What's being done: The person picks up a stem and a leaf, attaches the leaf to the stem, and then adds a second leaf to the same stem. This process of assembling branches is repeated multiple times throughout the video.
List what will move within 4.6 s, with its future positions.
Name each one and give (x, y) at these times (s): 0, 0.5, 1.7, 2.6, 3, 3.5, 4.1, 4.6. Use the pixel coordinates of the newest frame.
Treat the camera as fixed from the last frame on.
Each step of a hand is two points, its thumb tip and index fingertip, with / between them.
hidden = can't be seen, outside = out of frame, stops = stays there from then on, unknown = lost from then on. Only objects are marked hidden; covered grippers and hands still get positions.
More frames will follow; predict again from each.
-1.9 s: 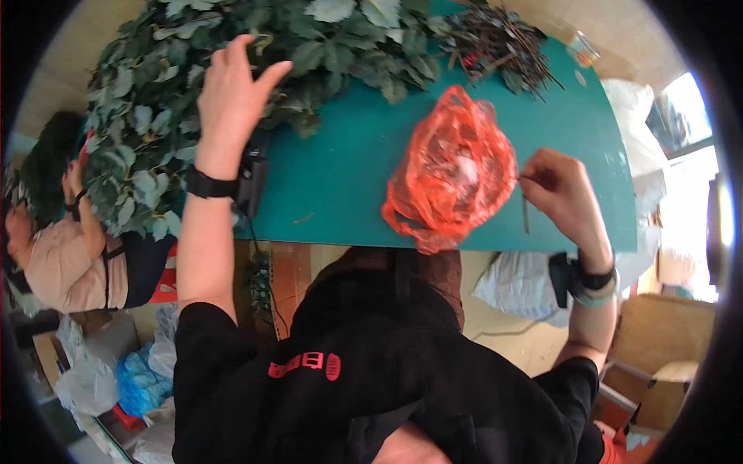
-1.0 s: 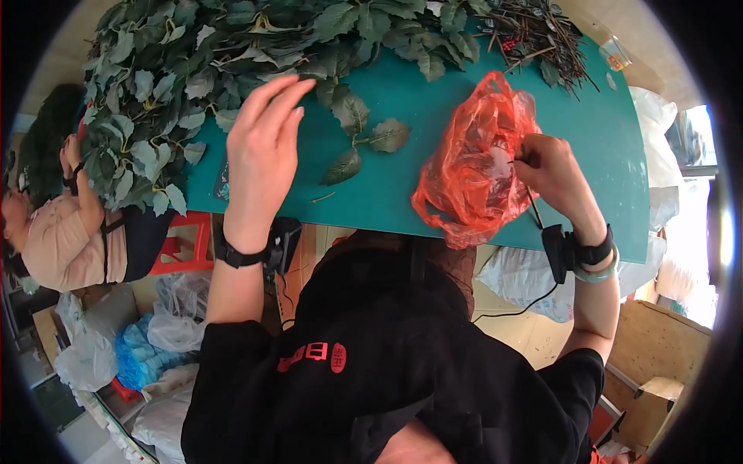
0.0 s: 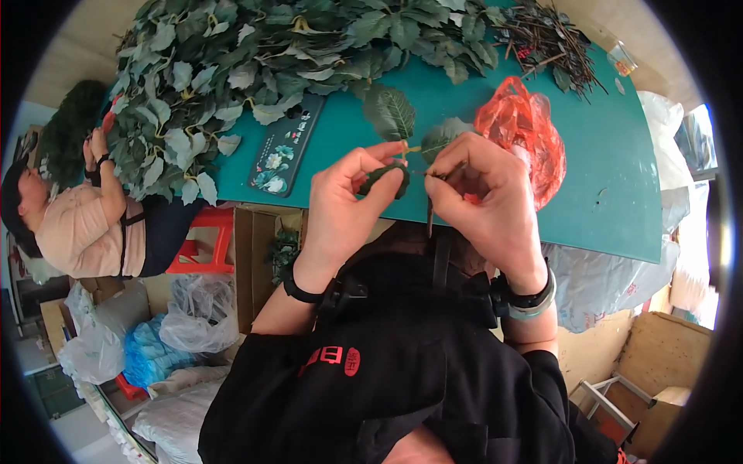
brown branched plastic stem: (431, 203) (419, 198) (414, 184) (405, 183) (390, 206) (449, 163) (298, 139) hidden
green three-leaf sprig: (409, 144) (404, 158) (390, 160) (380, 161) (382, 161) (460, 126) (307, 82) (189, 299)
left hand: (397, 172)/(387, 180) (394, 190)/(385, 194) (375, 171)/(377, 159) (369, 172)/(371, 160) (379, 174)/(384, 164) (419, 192)/(423, 177) (299, 168)/(305, 154) (210, 306)/(204, 303)
right hand: (432, 185)/(441, 182) (420, 166)/(426, 167) (394, 176)/(403, 173) (387, 176)/(393, 170) (397, 181)/(403, 162) (459, 154)/(482, 101) (552, 85)/(550, 75) (543, 69)/(538, 59)

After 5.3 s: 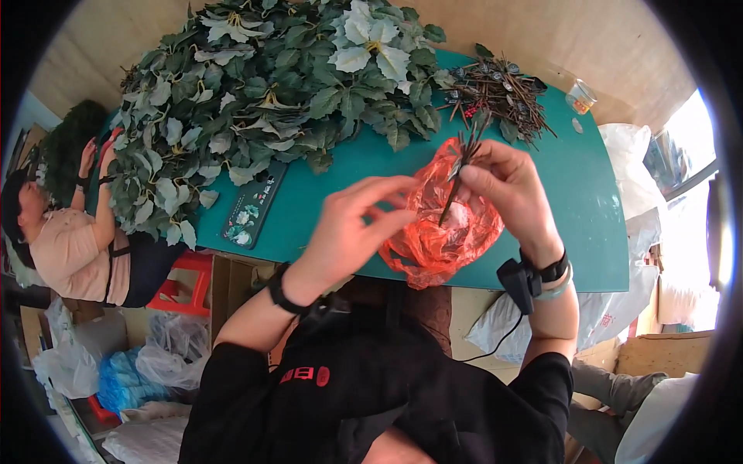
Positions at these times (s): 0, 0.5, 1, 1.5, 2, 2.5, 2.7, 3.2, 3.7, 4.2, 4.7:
brown branched stem with tag: (461, 172) (436, 179) (428, 189) (433, 195) (521, 241) (484, 227) (482, 229) (479, 230) (493, 229) (489, 245) (440, 243)
green three-leaf sprig: hidden hidden hidden hidden hidden hidden hidden hidden (353, 104) (349, 123) (359, 150)
left hand: (399, 213)/(403, 188) (429, 219)/(434, 209) (409, 217)/(408, 207) (415, 227)/(414, 214) (307, 96)/(308, 92) (372, 47)/(372, 40) (374, 44)/(368, 41) (351, 22)/(355, 25) (327, 79)/(333, 71) (329, 116)/(333, 108) (338, 138)/(342, 130)
right hand: (463, 170)/(461, 168) (437, 195)/(440, 185) (427, 186)/(425, 162) (445, 177)/(446, 180) (525, 229)/(528, 231) (485, 211)/(491, 207) (478, 208)/(484, 205) (459, 210)/(474, 211) (488, 216)/(492, 215) (488, 234)/(493, 235) (444, 230)/(447, 229)

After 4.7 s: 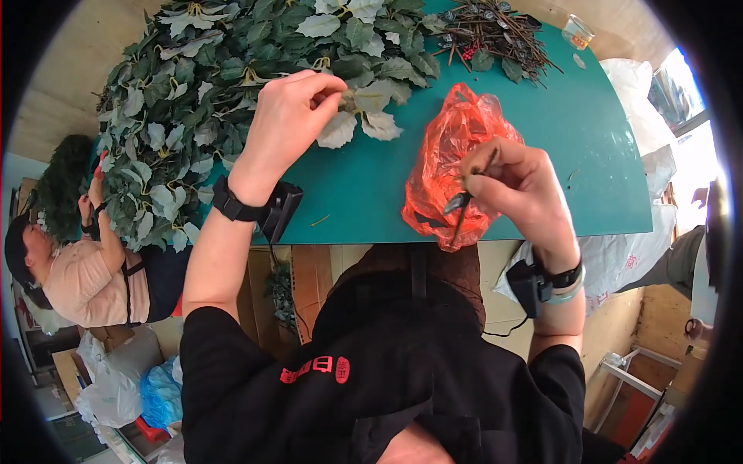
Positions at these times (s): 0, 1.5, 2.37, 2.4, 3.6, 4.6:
brown branched stem with tag: (469, 195) (357, 201) (372, 194) (371, 194) (364, 211) (369, 226)
green three-leaf sprig: (361, 107) (350, 181) (365, 179) (365, 179) (354, 192) (385, 198)
left hand: (335, 98)/(337, 88) (331, 181)/(321, 163) (352, 194)/(344, 179) (352, 194)/(344, 179) (343, 204)/(347, 195) (359, 247)/(364, 237)
right hand: (471, 180)/(474, 179) (356, 207)/(360, 198) (362, 194)/(367, 186) (362, 194)/(368, 186) (357, 207)/(354, 203) (376, 213)/(380, 165)

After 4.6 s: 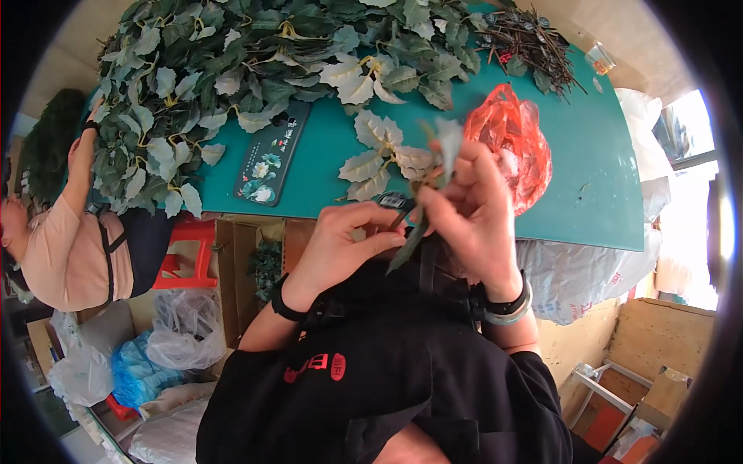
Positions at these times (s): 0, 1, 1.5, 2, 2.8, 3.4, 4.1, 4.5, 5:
brown branched stem with tag: hidden hidden (542, 34) (611, 62) (508, 182) (506, 215) (505, 220) (568, 213) (540, 191)
green three-leaf sprig: (387, 151) (387, 151) (387, 151) (387, 151) (387, 151) (387, 151) (387, 151) (387, 149) (384, 130)
left hand: (391, 229)/(398, 218) (211, 292)/(201, 283) (309, 223)/(321, 216) (429, 194)/(448, 188) (506, 203)/(494, 189) (494, 226)/(490, 214) (490, 233)/(491, 232) (396, 151)/(395, 135) (370, 123)/(370, 116)
right hand: (428, 194)/(438, 144) (513, 69)/(505, 58) (550, 38)/(548, 30) (635, 87)/(626, 79) (544, 195)/(559, 151) (513, 225)/(508, 194) (520, 212)/(517, 211) (569, 200)/(570, 199) (532, 171)/(543, 168)

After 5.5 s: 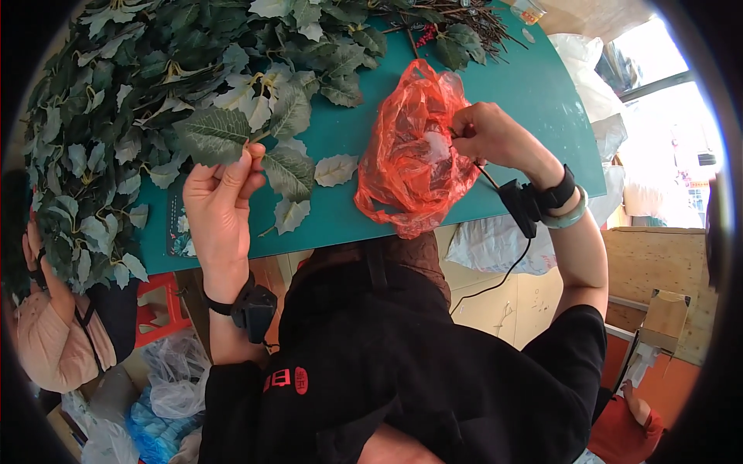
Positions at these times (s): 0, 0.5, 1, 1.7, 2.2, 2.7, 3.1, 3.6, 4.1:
brown branched stem with tag: (474, 161) (459, 225) (361, 225) (356, 213) (344, 221) (337, 226) (345, 224) (341, 226) (352, 204)
green three-leaf sprig: (260, 137) (314, 149) (355, 189) (360, 186) (354, 187) (351, 188) (339, 191) (344, 194) (378, 165)
left hand: (238, 157)/(240, 145) (291, 167)/(289, 155) (340, 204)/(328, 178) (337, 208)/(330, 184) (319, 207)/(328, 191) (315, 209)/(323, 194) (317, 212)/(321, 202) (323, 217)/(323, 203) (343, 220)/(340, 204)
right hand: (461, 142)/(472, 140) (461, 210)/(468, 207) (368, 220)/(376, 215) (357, 208)/(361, 202) (353, 213)/(351, 207) (348, 210)/(347, 207) (340, 214)/(339, 212) (347, 213)/(352, 208) (360, 187)/(384, 183)

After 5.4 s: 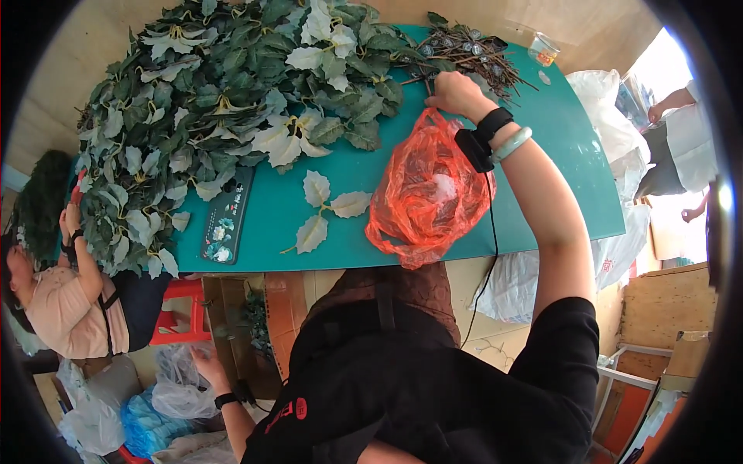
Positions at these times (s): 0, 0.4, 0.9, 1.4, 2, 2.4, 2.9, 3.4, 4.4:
brown branched stem with tag: hidden (464, 75) (489, 95) (387, 169) (425, 222) (429, 220) (445, 239) (492, 215) (490, 205)
green three-leaf sprig: (324, 209) (324, 209) (324, 209) (324, 209) (324, 209) (324, 209) (324, 209) (329, 204) (303, 198)
left hand: (202, 345)/(193, 341) (197, 285)/(195, 275) (383, 218)/(392, 206) (413, 200)/(426, 197) (412, 248)/(411, 238) (414, 246)/(412, 237) (421, 266)/(424, 251) (327, 214)/(326, 203) (291, 207)/(292, 203)
right hand: (431, 96)/(442, 94) (465, 79)/(470, 88) (513, 100)/(512, 111) (441, 206)/(434, 212) (427, 234)/(423, 189) (440, 212)/(437, 203) (461, 226)/(462, 223) (488, 203)/(493, 199) (485, 187)/(489, 187)

